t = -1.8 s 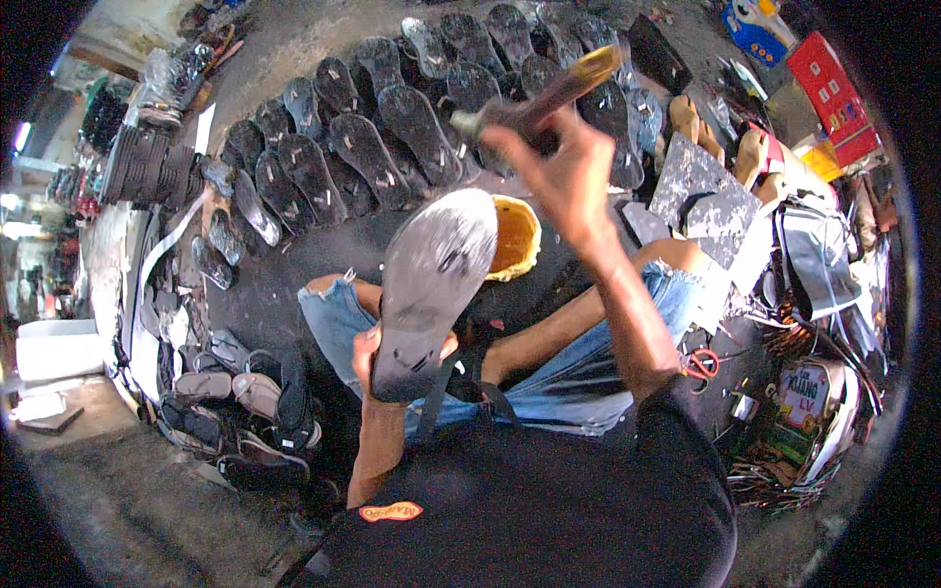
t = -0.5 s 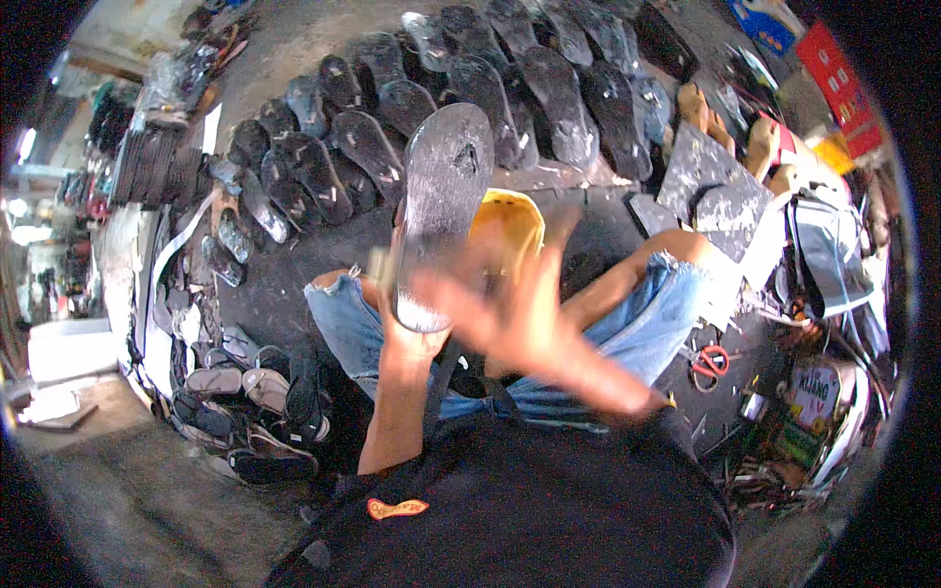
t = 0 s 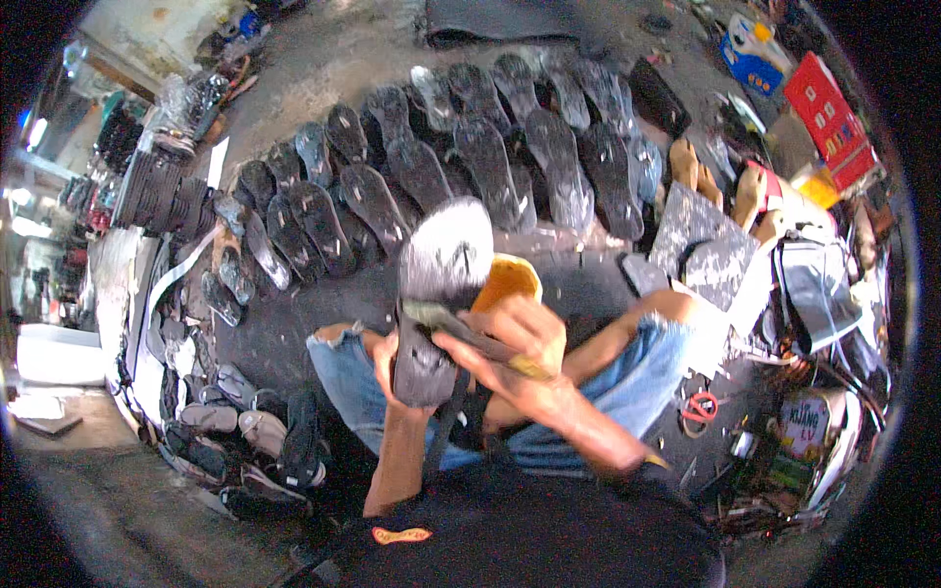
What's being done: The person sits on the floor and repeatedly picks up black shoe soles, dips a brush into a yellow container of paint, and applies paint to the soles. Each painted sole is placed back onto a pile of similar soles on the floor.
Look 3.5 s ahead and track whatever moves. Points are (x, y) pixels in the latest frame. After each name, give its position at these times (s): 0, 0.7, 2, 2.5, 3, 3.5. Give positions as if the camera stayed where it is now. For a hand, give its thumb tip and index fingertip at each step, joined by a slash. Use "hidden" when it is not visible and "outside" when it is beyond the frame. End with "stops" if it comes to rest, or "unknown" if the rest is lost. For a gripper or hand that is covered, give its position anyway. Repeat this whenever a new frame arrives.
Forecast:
wooden-handled brush: (470, 335) (604, 221) (613, 205) (534, 267) (606, 262) (423, 309)
black sandal sole: (438, 298) (348, 119) hidden (341, 142) stops
sandal with brown top and black sole: (265, 434) (265, 434) (265, 434) (216, 420) (359, 379) (416, 348)
left hand: (388, 348)/(422, 310) (346, 139)/(344, 130) (239, 410)/(227, 417) (239, 428)/(235, 440) (375, 425)/(362, 401) (373, 365)/(417, 345)
right hand: (450, 333)/(471, 321) (569, 224)/(583, 229) (601, 212)/(612, 205) (526, 264)/(531, 262) (612, 247)/(599, 251) (409, 335)/(418, 306)

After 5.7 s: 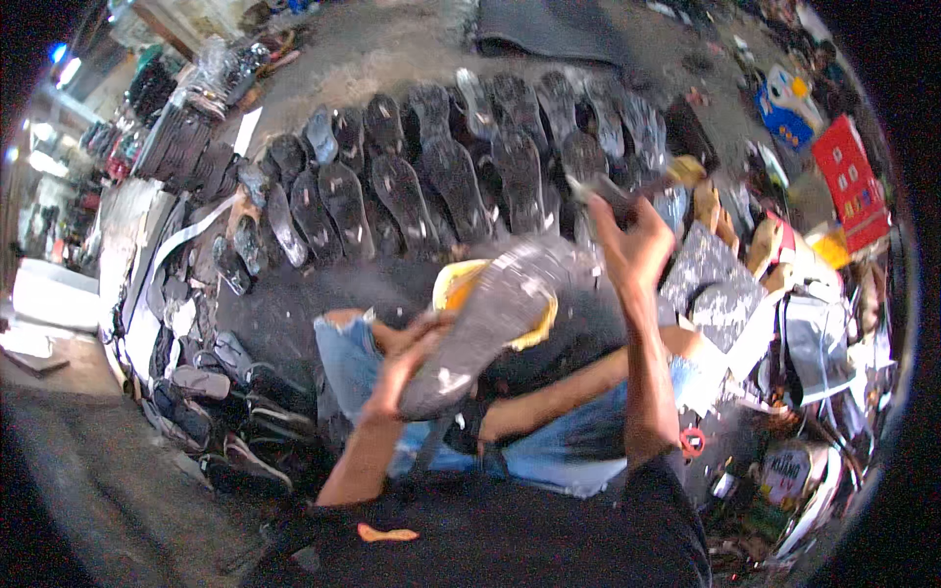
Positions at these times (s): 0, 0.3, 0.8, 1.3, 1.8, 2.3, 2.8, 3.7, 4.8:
wooden-handled brush: (635, 191) (616, 224) (636, 229) (528, 284) (582, 326) (585, 238) (543, 252) (455, 401) (648, 214)
sandal with brown top and black sole: (485, 323) (366, 88) (373, 107) (380, 129) stops
black sandal sole: hidden hidden hidden (341, 410) (363, 353) (407, 334) (441, 344) (438, 267) (404, 211)
left hand: (421, 333)/(433, 302) (364, 102)/(365, 96) (331, 170)/(332, 159) (327, 374)/(312, 362) (368, 425)/(357, 383) (372, 357)/(418, 333) (384, 371)/(435, 354) (412, 285)/(434, 263) (366, 210)/(390, 182)
right hand: (579, 214)/(598, 218) (594, 228)/(605, 235) (616, 224)/(621, 234) (520, 293)/(534, 283) (577, 313)/(586, 313) (549, 266)/(554, 252) (485, 294)/(503, 277) (438, 386)/(450, 364) (596, 207)/(611, 204)

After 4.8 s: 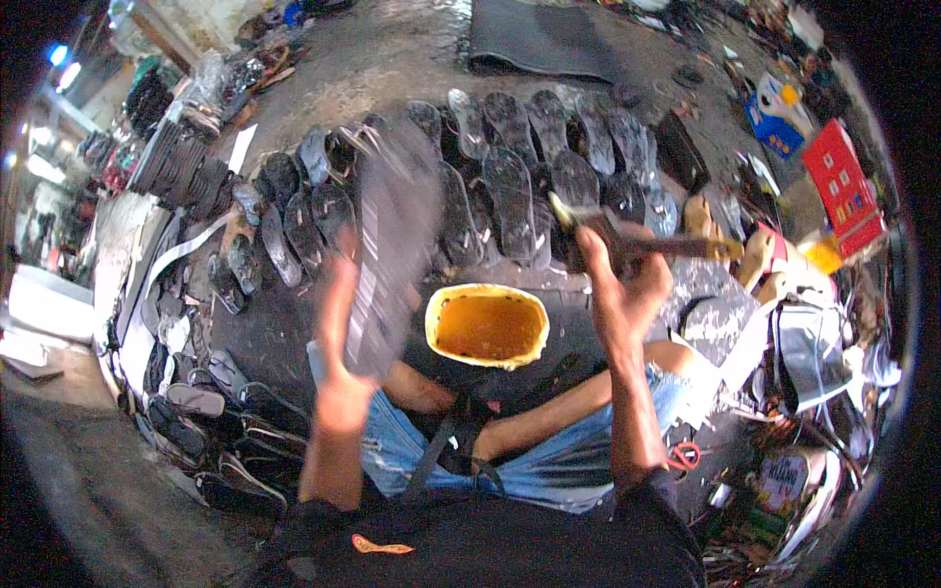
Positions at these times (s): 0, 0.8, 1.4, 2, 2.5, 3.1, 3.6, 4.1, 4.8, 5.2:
wooden-handled brush: (635, 241) (610, 272) (599, 271) (605, 241) (422, 107) (458, 102) (474, 105) (505, 104) (612, 249) (606, 265)
sandal with brown top and black sole: (357, 143) (371, 145) (341, 106) (336, 126) (253, 216) (281, 212) (292, 208) (349, 152) (381, 150) (381, 150)
black sandal sole: (391, 247) (429, 108) (429, 108) (429, 108) (406, 126) (424, 123) (434, 122) (447, 127) stops
left hand: (353, 246)/(377, 216) (400, 152)/(391, 148) (335, 120)/(332, 120) (331, 134)/(335, 124) (251, 221)/(253, 210) (278, 218)/(291, 208) (284, 218)/(302, 209) (342, 155)/(359, 144) (365, 198)/(366, 191) (325, 388)/(325, 388)
right hand: (583, 236)/(598, 232) (579, 269)/(588, 273) (569, 269)/(578, 273) (574, 242)/(584, 227) (428, 126)/(441, 120) (450, 120)/(470, 117) (452, 112)/(464, 121) (488, 111)/(494, 123) (630, 222)/(616, 217) (627, 269)/(608, 266)

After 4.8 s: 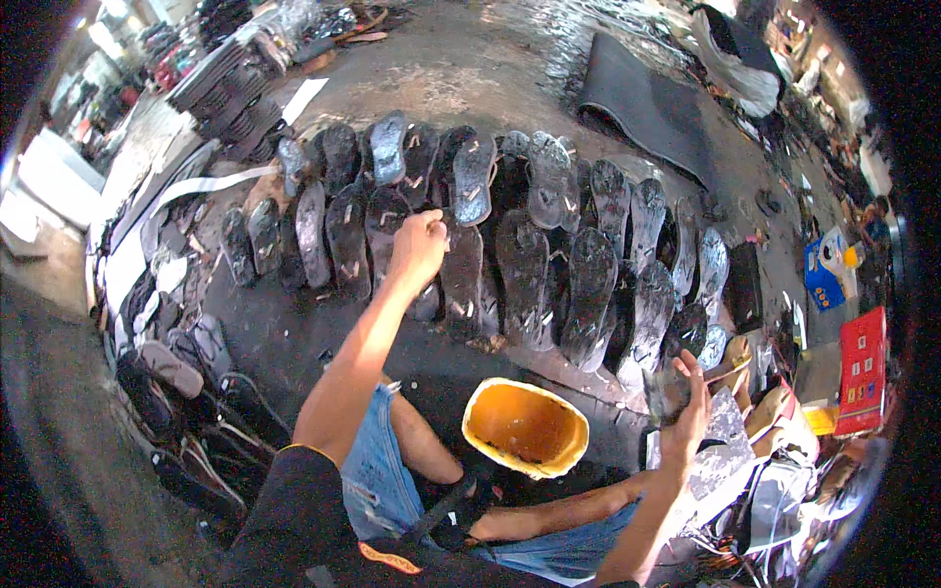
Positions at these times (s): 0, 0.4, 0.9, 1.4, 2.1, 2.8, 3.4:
wooden-handled brush: (669, 387) (657, 399) (580, 419) (651, 427) (580, 446) (670, 392) (446, 576)
black sandal sole: (257, 409) (257, 409) (256, 405) (366, 425) (456, 438) (472, 470) (493, 412)
left hand: (443, 227)/(443, 216) (330, 423)/(329, 420) (267, 394)/(258, 404) (345, 470)/(345, 454) (392, 447)/(452, 438) (406, 479)/(463, 470) (448, 448)/(479, 413)
right hand: (698, 371)/(685, 356) (675, 413)/(658, 399) (572, 427)/(581, 418) (635, 429)/(641, 423) (529, 463)/(551, 436) (607, 415)/(631, 403) (451, 549)/(470, 536)

